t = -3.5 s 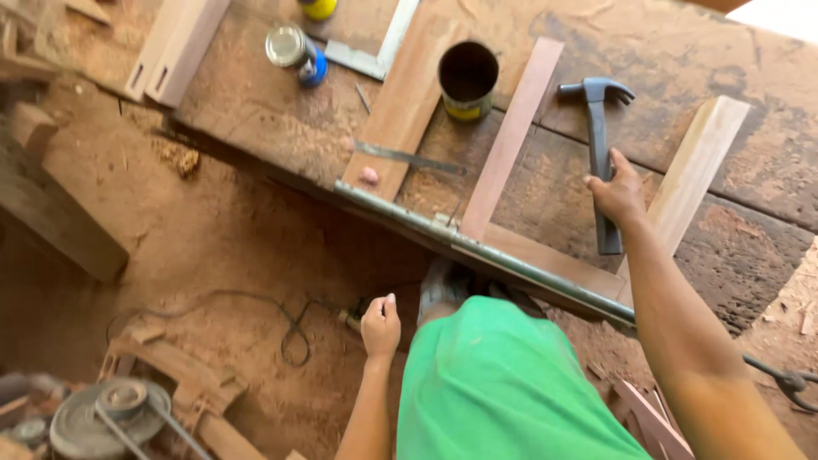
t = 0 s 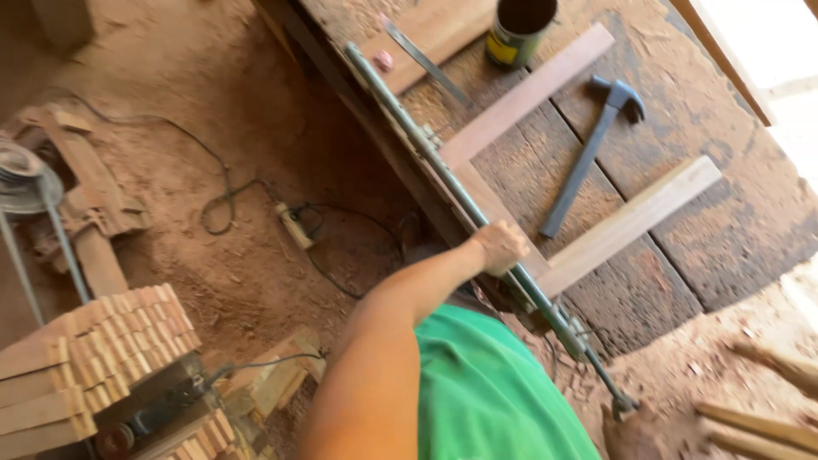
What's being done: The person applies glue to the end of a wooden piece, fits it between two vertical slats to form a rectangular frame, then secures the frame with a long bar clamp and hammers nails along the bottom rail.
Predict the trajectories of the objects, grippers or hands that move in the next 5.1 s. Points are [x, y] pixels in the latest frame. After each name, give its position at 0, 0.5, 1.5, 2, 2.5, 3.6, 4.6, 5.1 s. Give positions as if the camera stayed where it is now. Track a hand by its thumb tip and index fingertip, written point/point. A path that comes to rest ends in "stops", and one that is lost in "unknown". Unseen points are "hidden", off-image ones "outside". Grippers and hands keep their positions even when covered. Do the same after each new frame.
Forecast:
claw hammer with dark handle: [589, 151] [589, 151] [589, 151] [589, 151] [589, 151] [528, 168] [527, 172] [514, 187]
long metal bar clamp: [501, 253] [503, 253] [497, 245] [510, 250] [481, 262] [486, 256] stops
left hand: [514, 256]/[515, 249] [515, 254]/[508, 257] [507, 256]/[506, 254] [503, 271]/[520, 254] [410, 122]/[412, 125] outside [547, 38]/[543, 42] [483, 118]/[484, 124]

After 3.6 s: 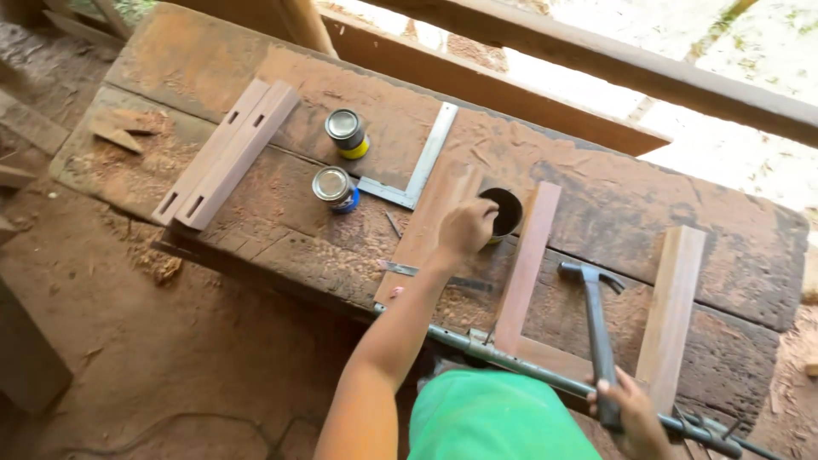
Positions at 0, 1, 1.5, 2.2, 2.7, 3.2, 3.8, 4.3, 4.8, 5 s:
claw hammer with dark handle: [598, 332] [605, 342] [593, 348] [609, 356] [598, 356] [601, 420] [567, 446] [560, 435] [552, 405] [536, 400]
left hand: [488, 214]/[494, 210] [516, 207]/[512, 209] [543, 322]/[543, 321] [572, 395]/[571, 388] [514, 335]/[519, 332] stops
right hand: [599, 384]/[600, 364] [584, 403]/[583, 388] [587, 383]/[578, 388] [577, 383]/[582, 378] [584, 367]/[568, 368] [552, 443]/[566, 445] outside outside [513, 456]/[529, 447] [504, 450]/[523, 440]

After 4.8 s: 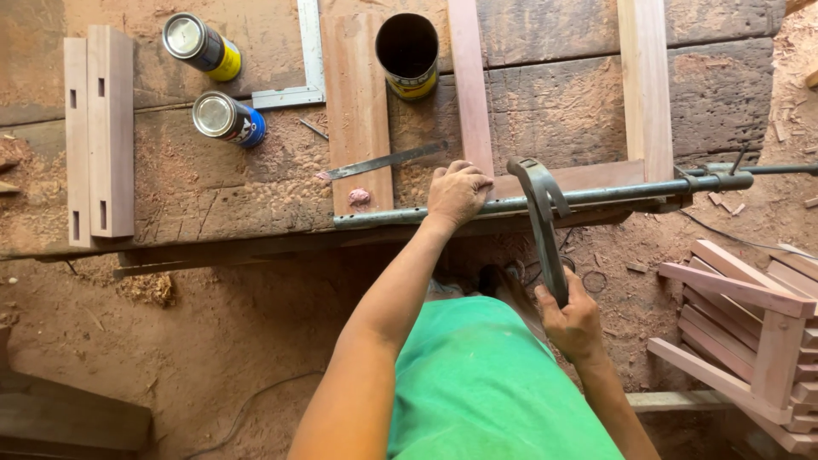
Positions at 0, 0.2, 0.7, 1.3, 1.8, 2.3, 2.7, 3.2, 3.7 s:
claw hammer with dark handle: [546, 227] [530, 231] [593, 252] [551, 237] [615, 275] [663, 297] [552, 212] [538, 217] [529, 221]
left hand: [490, 188]/[490, 184] [490, 187]/[490, 185] [482, 201]/[461, 166] [475, 223]/[470, 173] [477, 222]/[471, 172] [478, 222]/[472, 173] [478, 220]/[472, 171] stops
right hand: [535, 292]/[547, 277] [525, 291]/[538, 273] [559, 300]/[564, 298] [533, 289]/[547, 284] [560, 295]/[572, 292] [579, 294]/[583, 295] [539, 268]/[551, 273] [525, 266]/[538, 270] [530, 270]/[539, 271]

